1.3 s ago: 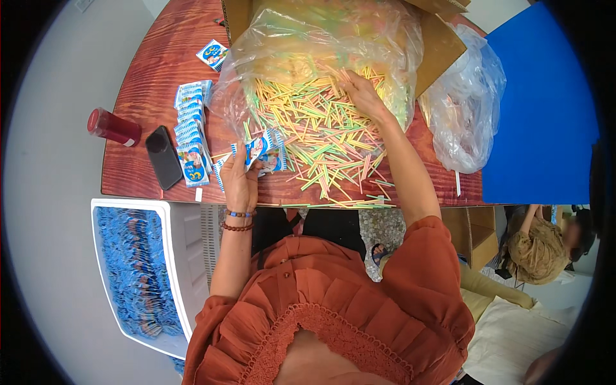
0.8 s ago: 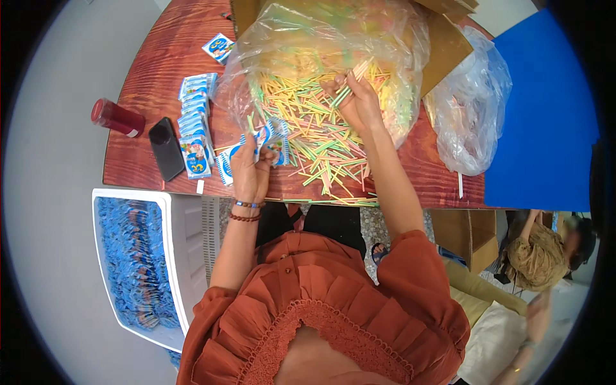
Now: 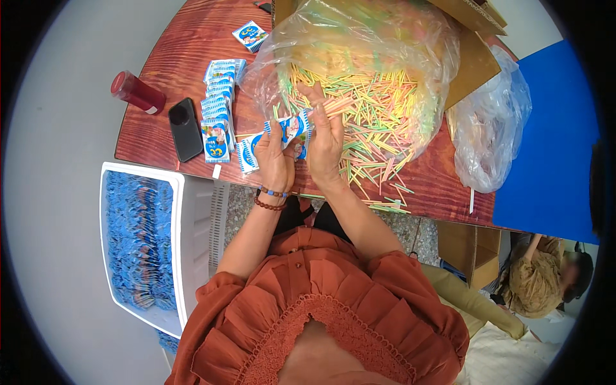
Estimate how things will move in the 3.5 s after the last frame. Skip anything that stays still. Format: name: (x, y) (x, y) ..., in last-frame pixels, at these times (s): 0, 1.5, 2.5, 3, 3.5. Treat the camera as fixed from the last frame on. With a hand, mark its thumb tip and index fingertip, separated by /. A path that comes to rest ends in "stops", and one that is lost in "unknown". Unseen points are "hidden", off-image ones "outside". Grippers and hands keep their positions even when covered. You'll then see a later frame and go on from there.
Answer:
blue and white candy packet: (292, 127) (302, 117) (267, 162) (257, 171) (248, 169)
left hand: (273, 123)/(284, 122) (282, 117)/(292, 109) (244, 167)/(257, 154) (235, 169)/(250, 153) (229, 170)/(243, 155)
right hand: (320, 104)/(309, 93) (316, 115)/(313, 91) (305, 133)/(305, 128) (270, 153)/(269, 149) (266, 146)/(266, 143)

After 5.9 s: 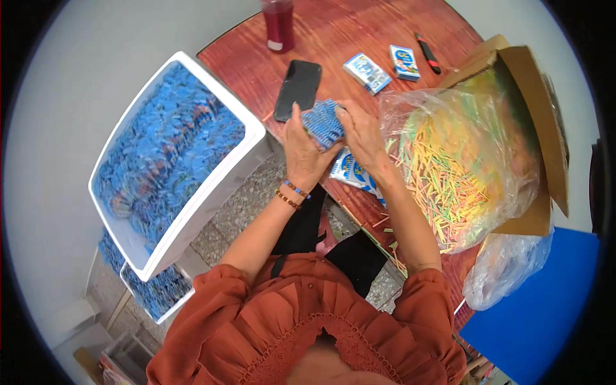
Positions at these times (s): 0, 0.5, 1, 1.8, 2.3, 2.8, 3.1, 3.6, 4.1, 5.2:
stack of blue and white candy packets: (322, 123) (331, 119) (324, 129) (118, 200) (130, 197) (136, 197) (132, 198) (130, 197) (128, 197) (126, 204)
left hand: (341, 143)/(297, 107) (346, 143)/(296, 106) (331, 159)/(310, 135) (130, 213)/(122, 208) (136, 202)/(135, 199) (133, 207)/(134, 202) (133, 203)/(132, 199) (132, 202)/(134, 203) (132, 201)/(132, 205) (143, 205)/(124, 207)
right hand: (339, 113)/(333, 109) (321, 131)/(332, 109) (330, 128)/(338, 109) (121, 205)/(127, 184) (135, 199)/(128, 181) (152, 212)/(150, 208) (144, 202)/(142, 202) (143, 196)/(141, 194) (133, 188)/(134, 184) (134, 202)/(130, 199)

